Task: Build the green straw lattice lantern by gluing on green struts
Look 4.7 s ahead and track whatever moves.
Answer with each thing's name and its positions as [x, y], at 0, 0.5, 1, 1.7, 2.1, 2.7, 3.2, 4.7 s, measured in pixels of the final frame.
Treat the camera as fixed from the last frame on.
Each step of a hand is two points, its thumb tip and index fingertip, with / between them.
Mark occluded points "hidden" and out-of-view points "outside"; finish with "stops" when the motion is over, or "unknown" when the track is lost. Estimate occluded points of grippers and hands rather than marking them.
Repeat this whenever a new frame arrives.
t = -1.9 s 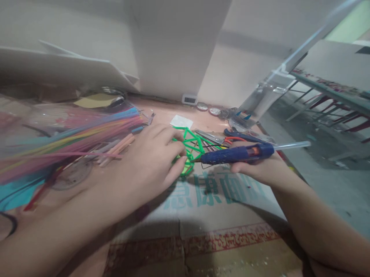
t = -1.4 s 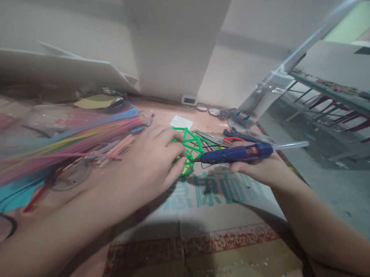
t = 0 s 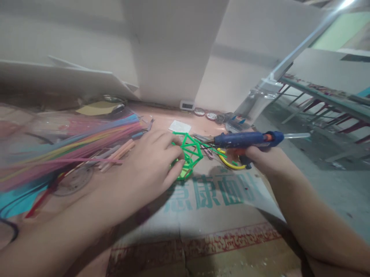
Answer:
blue hot glue gun: [247, 140] [199, 116] [192, 119] stops
left hand: [184, 159]/[180, 163] [182, 159]/[179, 163] [182, 160]/[179, 164] [181, 162]/[178, 164] [183, 162]/[180, 165] [185, 163]/[180, 167] [184, 166]/[184, 161] [175, 151]/[175, 149]
right hand: [238, 151]/[231, 157] [196, 122]/[198, 121] [198, 124]/[201, 120] [188, 174]/[186, 177] [187, 173]/[184, 179] [187, 173]/[185, 179] [188, 173]/[186, 178] [190, 174]/[189, 178]

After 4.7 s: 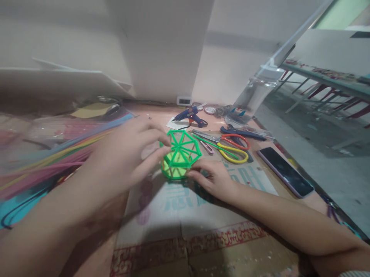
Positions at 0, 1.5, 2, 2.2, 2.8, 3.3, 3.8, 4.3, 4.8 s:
green lattice lantern: [180, 155] [180, 160] [182, 160] [184, 159] [183, 159] [183, 159] [184, 157] [186, 161] [190, 160]
left hand: [169, 149]/[170, 146] [188, 173]/[179, 139] [188, 178]/[179, 138] [189, 177]/[181, 142] [189, 176]/[180, 141] [188, 175]/[180, 141] [189, 176]/[181, 141] [177, 170]/[167, 137] [188, 167]/[204, 160]
right hand: [188, 171]/[188, 175] [191, 163]/[183, 162] [203, 161]/[195, 160] [202, 168]/[195, 162] [196, 167]/[192, 167] [195, 167]/[192, 167] [194, 173]/[191, 159] [214, 163]/[216, 169] [194, 174]/[193, 175]

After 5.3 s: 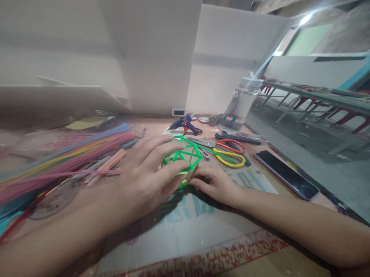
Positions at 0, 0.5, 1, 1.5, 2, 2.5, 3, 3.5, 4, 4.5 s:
left hand: [179, 171]/[189, 166] [177, 173]/[187, 169] [177, 172]/[187, 168] [178, 174]/[186, 168] [179, 176]/[189, 172] [183, 174]/[188, 169] [179, 178]/[184, 183] [173, 175]/[164, 187] [177, 174]/[185, 172] [177, 169]/[180, 170]
right hand: [189, 181]/[187, 185] [189, 180]/[188, 185] [189, 180]/[187, 185] [189, 181]/[187, 184] [189, 181]/[187, 185] [189, 181]/[187, 185] [189, 180]/[187, 185] [189, 180]/[187, 184] [189, 181]/[187, 184] [189, 189]/[188, 191]

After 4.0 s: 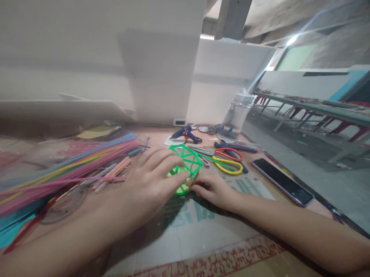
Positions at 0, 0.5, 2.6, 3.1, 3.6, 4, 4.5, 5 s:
green lattice lantern: [183, 168] [183, 173] [183, 160] [180, 171] [172, 181] [173, 184] [173, 188] [172, 181]
left hand: [181, 178]/[188, 177] [180, 174]/[183, 175] [132, 129]/[120, 136] [152, 140]/[154, 134] [164, 145]/[166, 156] [171, 157]/[163, 162] [168, 154]/[163, 166] [149, 130]/[145, 142]
right hand: [191, 187]/[188, 190] [190, 194]/[189, 197] [195, 173]/[195, 179] [190, 192]/[189, 194] [191, 200]/[188, 200] [190, 202]/[186, 202] [189, 206]/[184, 205] [190, 201]/[187, 201]

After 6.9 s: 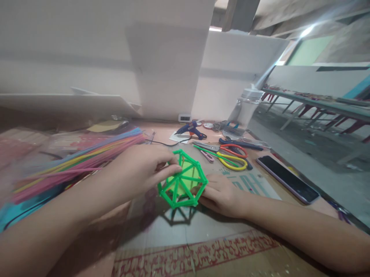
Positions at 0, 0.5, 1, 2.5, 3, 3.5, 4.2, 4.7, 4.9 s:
green lattice lantern: [181, 179] [186, 159] [188, 156] [184, 151] [185, 152] [185, 152] [187, 152] [174, 161] [170, 164]
green pipe cleaner strut: [213, 154] [213, 154] [213, 154] [213, 154] [213, 154] [207, 149] [217, 123] [202, 148] [195, 153]
right hand: [196, 197]/[191, 196] [198, 172]/[198, 176] [201, 163]/[198, 162] [199, 154]/[197, 159] [207, 151]/[202, 149] [207, 154]/[211, 157] [215, 127]/[210, 129] [206, 148]/[204, 154] [201, 153]/[200, 160]

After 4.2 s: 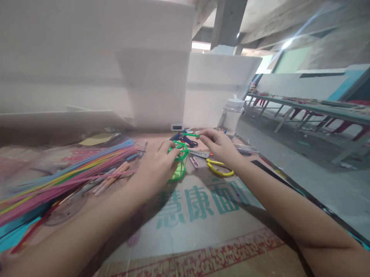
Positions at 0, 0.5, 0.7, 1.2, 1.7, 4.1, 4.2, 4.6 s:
green lattice lantern: [176, 162] [162, 170] [157, 174] [158, 173] [169, 177] [175, 159] [167, 183] [168, 176]
green pipe cleaner strut: [193, 135] [181, 160] [177, 165] [184, 156] [175, 173] [206, 134] [197, 142] [167, 170]
left hand: [175, 161]/[179, 155] [150, 163]/[160, 167] [148, 171]/[166, 163] [154, 181]/[152, 149] [159, 181]/[169, 157] [171, 145]/[169, 156] [164, 155]/[167, 165] [158, 170]/[156, 177]
right hand: [200, 136]/[196, 138] [190, 158]/[189, 163] [185, 162]/[185, 169] [191, 154]/[185, 156] [184, 171]/[176, 173] unknown

